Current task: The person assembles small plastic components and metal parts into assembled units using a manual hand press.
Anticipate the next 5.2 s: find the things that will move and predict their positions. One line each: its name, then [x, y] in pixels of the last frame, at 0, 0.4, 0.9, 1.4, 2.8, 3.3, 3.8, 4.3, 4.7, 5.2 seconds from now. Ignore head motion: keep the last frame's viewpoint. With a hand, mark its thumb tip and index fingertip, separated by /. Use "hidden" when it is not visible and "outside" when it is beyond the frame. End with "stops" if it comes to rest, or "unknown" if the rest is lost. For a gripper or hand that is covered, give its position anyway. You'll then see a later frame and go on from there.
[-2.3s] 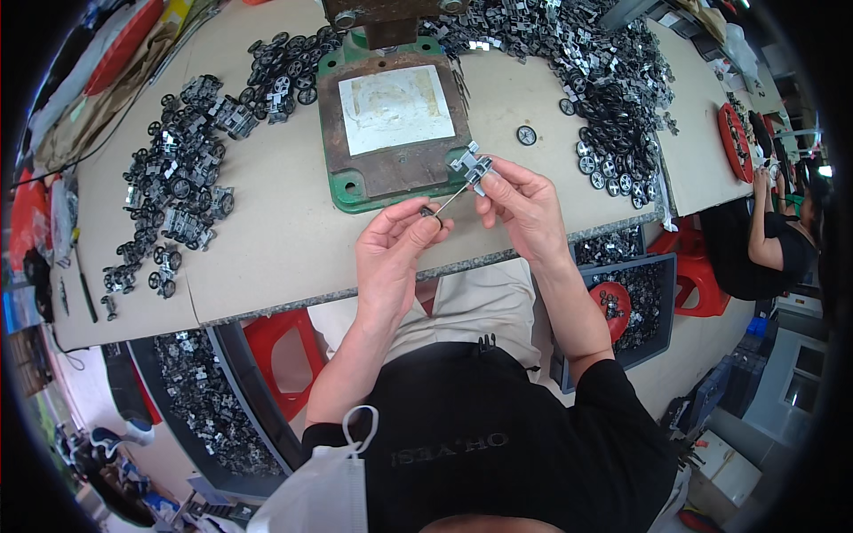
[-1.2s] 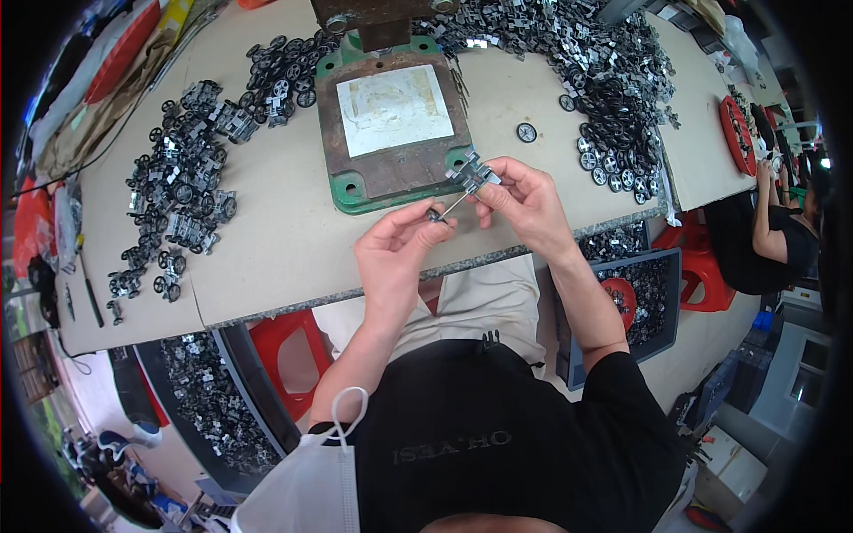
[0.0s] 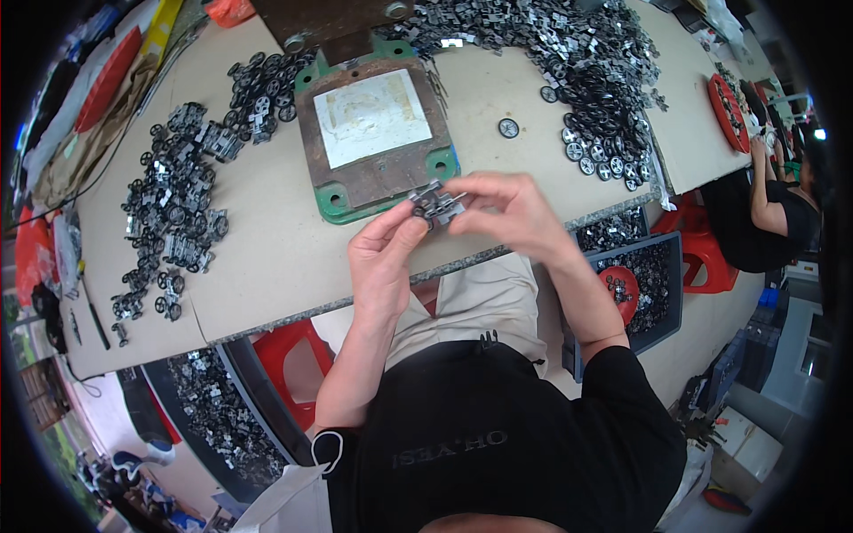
gray toy chassis: [436, 203] [431, 204] [432, 202] [431, 203] [438, 207] [436, 212] [442, 210] [441, 211] [442, 210] [422, 213]
black wheel with metal axle: [421, 216] [414, 218] [417, 216] [417, 218] [422, 222] [420, 226] [426, 222] [425, 221] [426, 218] [426, 236]
black spoked wheel: [508, 128] [506, 129] [477, 157] [484, 172] [490, 144] [494, 160] [478, 190] [472, 200] [472, 197] [438, 201]
left hand: [411, 223]/[409, 200] [405, 221]/[406, 200] [408, 221]/[408, 199] [407, 222]/[408, 202] [406, 221]/[418, 201] [407, 224]/[417, 205] [421, 227]/[418, 206] [427, 232]/[418, 208] [430, 233]/[421, 208] [430, 225]/[424, 190]
right hand: [463, 202]/[452, 186] [513, 138]/[509, 124] [495, 162]/[486, 142] [490, 175]/[480, 156] [493, 166]/[485, 146] [506, 170]/[489, 148] [488, 199]/[464, 175] [481, 212]/[459, 185] [471, 211]/[458, 192] [454, 220]/[444, 190]

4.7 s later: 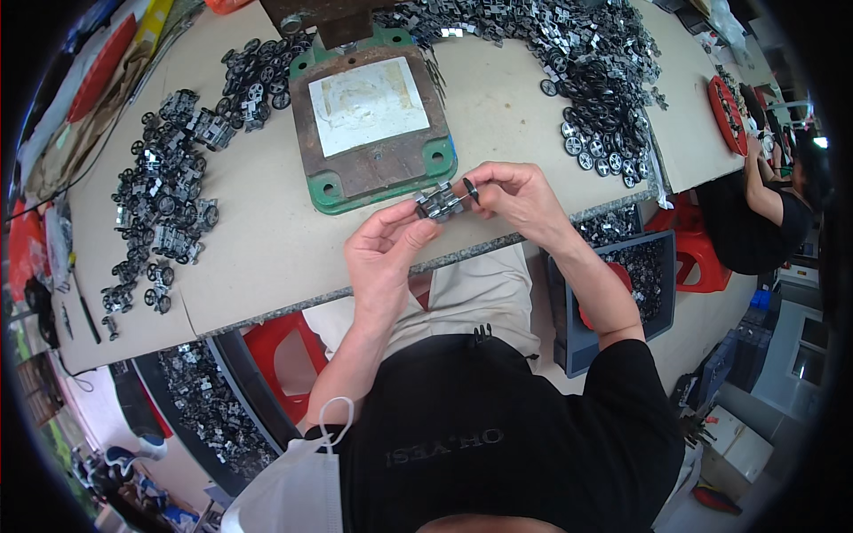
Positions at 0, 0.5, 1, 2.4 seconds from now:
gray toy chassis: [440, 203] [419, 205] [348, 88] [365, 79]
black wheel with metal axle: [422, 211] [423, 229] [365, 99] [376, 87]
black spoked wheel: [471, 191] [436, 193] [357, 73] [372, 64]
left hand: [427, 226]/[418, 201] [427, 218]/[422, 182] [360, 96]/[348, 86] [364, 90]/[346, 78]
right hand: [469, 205]/[456, 185] [452, 213]/[443, 183] [482, 186]/[475, 165] unknown

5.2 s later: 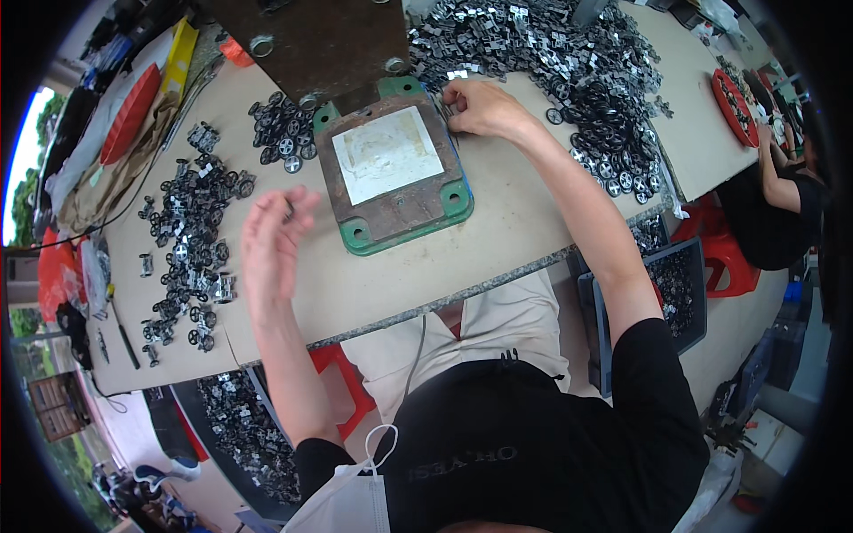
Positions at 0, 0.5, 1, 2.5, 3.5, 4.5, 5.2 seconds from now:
black spoked wheel: [287, 209] [389, 271] [425, 257] [435, 254] [440, 257] [448, 256] [448, 261]
thin metal axle: hidden [498, 134] [450, 179] [447, 241] [454, 242] [469, 241] [465, 246]
gray toy chassis: hidden hidden hidden hidden [516, 167] [501, 216] [494, 224]
black spoked wheel: [554, 116] [554, 116] [554, 116] [548, 120] [537, 132] stops
left hand: [276, 201]/[284, 187] [377, 273]/[390, 246] [407, 261]/[424, 232] [418, 257]/[433, 233] [427, 259]/[438, 236] [449, 261]/[443, 234] [452, 267]/[443, 240]
right hand: [456, 118]/[453, 104] [491, 126]/[499, 119] [461, 193]/[454, 186] [557, 127]/[549, 107] [547, 168]/[539, 154] [506, 216]/[493, 206] [495, 229]/[485, 217]

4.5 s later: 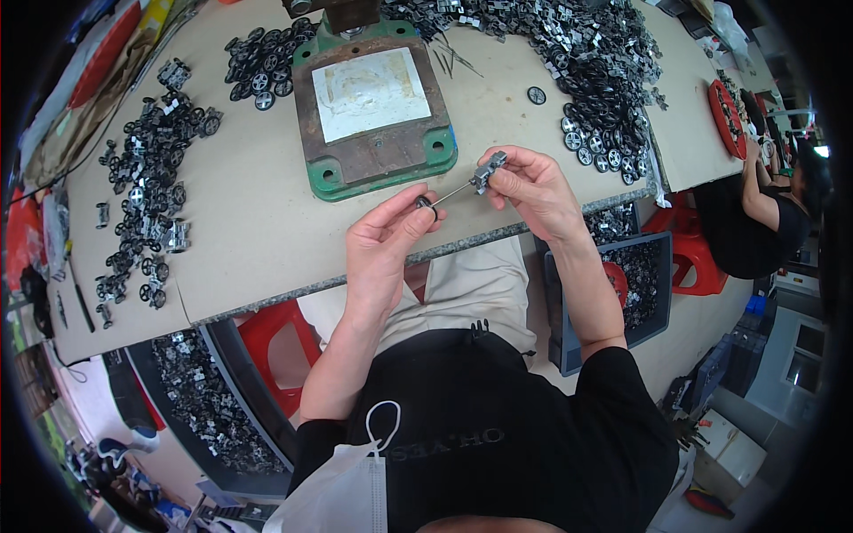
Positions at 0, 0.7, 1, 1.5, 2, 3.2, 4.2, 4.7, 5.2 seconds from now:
black spoked wheel: [426, 208] [427, 213] [424, 211] [422, 204] [421, 208] [420, 208] [425, 213] [434, 213] [354, 84]
gray toy chassis: [488, 172] [479, 180] [478, 202] [470, 184] [468, 174] [438, 197] [440, 197] [442, 196] [346, 72]
black spoked wheel: [536, 95] [536, 95] [536, 95] [536, 95] [536, 95] [514, 111] [469, 180] [469, 178] [352, 54]
left hand: [427, 214]/[423, 185] [430, 221]/[423, 190] [423, 215]/[422, 186] [423, 215]/[417, 183] [426, 221]/[419, 191] [411, 206]/[424, 186] [419, 210]/[427, 186] [434, 216]/[432, 184] [355, 77]/[348, 62]
right hand: [494, 172]/[481, 161] [480, 185]/[470, 172] [483, 198]/[476, 182] [485, 193]/[465, 163] [479, 189]/[465, 143] [523, 119]/[523, 107] [476, 190]/[451, 169] [460, 199]/[453, 187] [447, 153]/[443, 128]

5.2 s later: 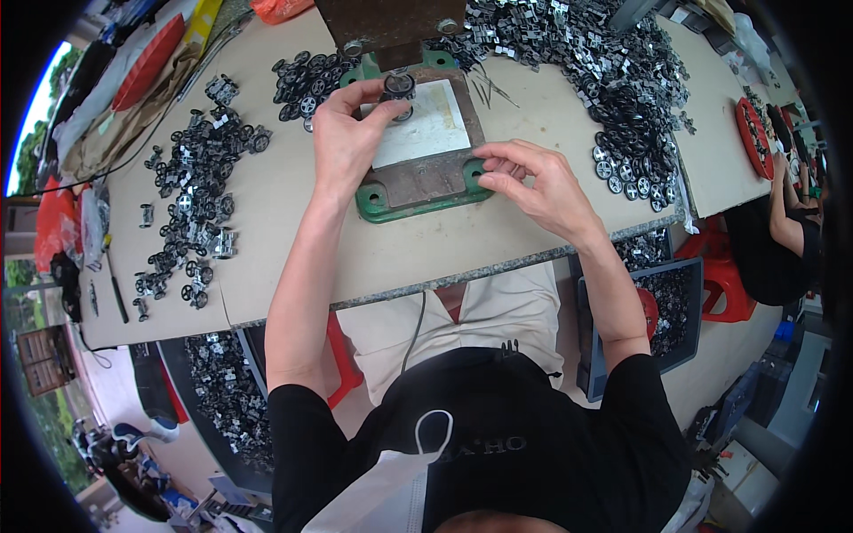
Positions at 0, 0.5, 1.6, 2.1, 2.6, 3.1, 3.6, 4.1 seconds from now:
black spoked wheel: [400, 111] [409, 103] [418, 111] [417, 110] [336, 145] [281, 175] hidden hidden
gray toy chassis: [392, 99] [398, 92] [407, 100] [406, 102] [325, 131] [270, 161] [262, 136] [262, 136]
black spoked wheel: [399, 84] [403, 80] [413, 87] [412, 90] [314, 118] [263, 149] hidden hidden
black spoked wheel: [311, 124] [311, 124] [311, 124] [311, 124] [311, 124] [311, 124] [308, 109] [348, 184]
left hand: [401, 105]/[394, 90] [405, 102]/[392, 88] [414, 110]/[398, 93] [413, 108]/[399, 91] [326, 139]/[325, 122] [273, 166]/[264, 151] [325, 122]/[307, 108] [339, 191]/[342, 161]
right hand: [486, 180]/[482, 155] [543, 143]/[538, 121] unknown

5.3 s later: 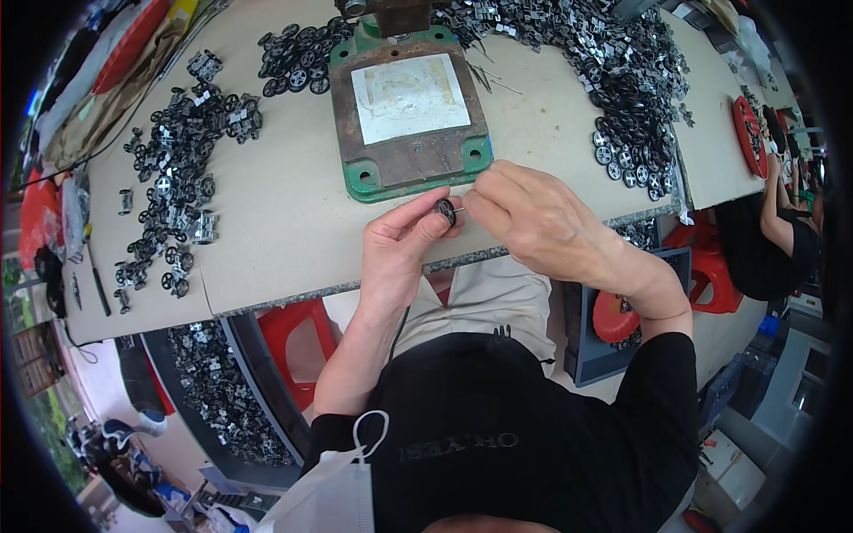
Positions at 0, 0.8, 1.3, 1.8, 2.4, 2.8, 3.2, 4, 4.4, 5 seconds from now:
black spoked wheel: [445, 212] [439, 219] [441, 218] [443, 218] [447, 220] [447, 218] [451, 215] [450, 219] [451, 215] [465, 226]
thin metal axle: [460, 209] [454, 209] [456, 208] [457, 209] [463, 210] [467, 207] [477, 206] [474, 211] [476, 209] [481, 211]
gray toy chassis: hidden hidden [561, 98] [563, 103] [547, 144] [532, 147] [513, 182] [504, 185] stops
left hand: [443, 218]/[442, 186] [422, 221]/[433, 197] [425, 219]/[437, 195] [425, 220]/[438, 197] [434, 223]/[442, 201] [443, 222]/[443, 198] [454, 227]/[449, 199] stops
right hand: [492, 225]/[494, 212] outside [541, 34]/[546, 27] [572, 110]/[567, 91] [577, 141]/[566, 129] [530, 165]/[539, 141] [509, 201]/[507, 168] [502, 202]/[497, 178] [498, 208]/[496, 193] [498, 209]/[494, 195]

